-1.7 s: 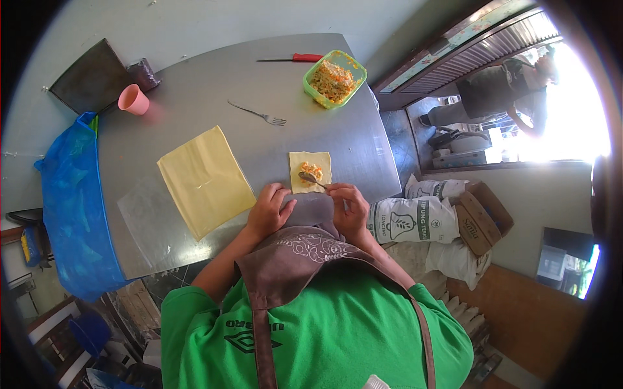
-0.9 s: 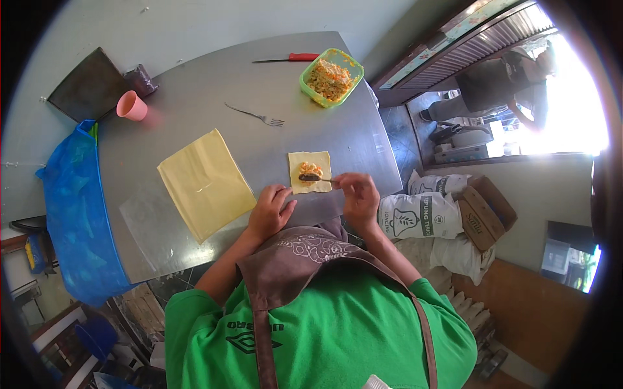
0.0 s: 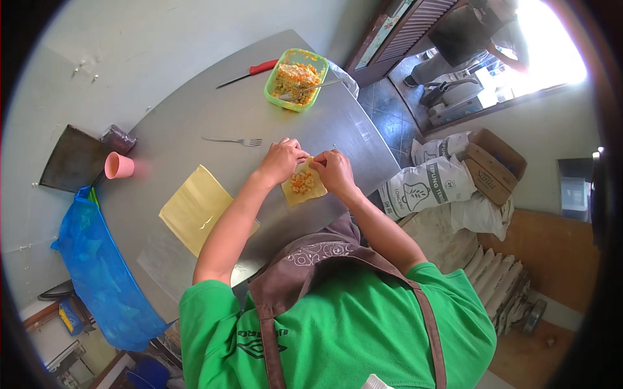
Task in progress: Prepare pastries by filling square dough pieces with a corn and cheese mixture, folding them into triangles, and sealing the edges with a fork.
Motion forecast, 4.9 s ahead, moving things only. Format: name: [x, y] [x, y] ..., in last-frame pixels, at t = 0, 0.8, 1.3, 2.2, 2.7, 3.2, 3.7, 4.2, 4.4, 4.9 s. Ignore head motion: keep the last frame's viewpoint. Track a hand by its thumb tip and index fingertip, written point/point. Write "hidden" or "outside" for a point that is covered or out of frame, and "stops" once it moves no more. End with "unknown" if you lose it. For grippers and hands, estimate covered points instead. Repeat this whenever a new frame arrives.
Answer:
left hand: [302, 158]/[307, 152] [319, 185]/[309, 147] [310, 189]/[300, 152] [288, 182]/[295, 159] [289, 189]/[295, 168] [292, 206]/[290, 200] [290, 200]/[288, 195] [285, 181]/[282, 177] [281, 185]/[279, 181] [284, 192]/[284, 185]
right hand: [315, 161]/[318, 156] [317, 163]/[317, 159] [316, 170]/[315, 164] [307, 188]/[305, 180] [305, 197]/[301, 191] [303, 205]/[297, 200] [302, 203]/[296, 198] [303, 198]/[303, 194] [301, 201]/[298, 196] [301, 203]/[297, 198]

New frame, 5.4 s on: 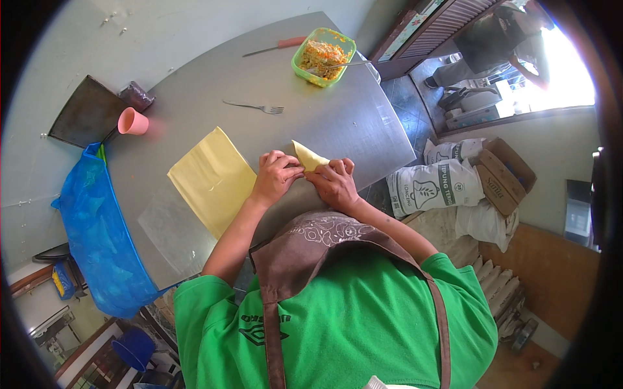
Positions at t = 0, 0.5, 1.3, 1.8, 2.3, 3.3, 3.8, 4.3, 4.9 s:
left hand: [302, 175]/[304, 168] [306, 181]/[305, 175] [318, 176]/[316, 170] [312, 170]/[313, 163] [308, 180]/[311, 174] [308, 186]/[314, 173] [315, 185]/[314, 177] [315, 186]/[324, 169] [317, 184]/[323, 167]
right hand: [315, 180]/[308, 175] [325, 186]/[313, 178] [335, 172]/[326, 162] [334, 169]/[326, 162] [331, 177]/[321, 170] [334, 180]/[321, 173] [341, 175]/[333, 166] [340, 180]/[331, 168] [348, 186]/[333, 167]

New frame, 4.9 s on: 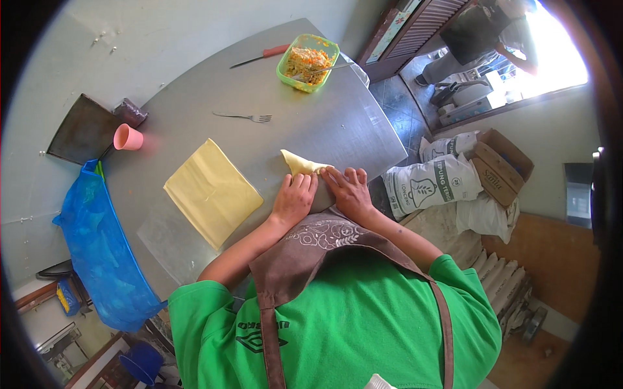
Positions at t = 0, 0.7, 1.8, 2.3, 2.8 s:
right hand: [340, 189]/[324, 171] [341, 187]/[330, 168] [329, 188]/[315, 173] [309, 164]/[298, 160] [291, 153]/[291, 150]

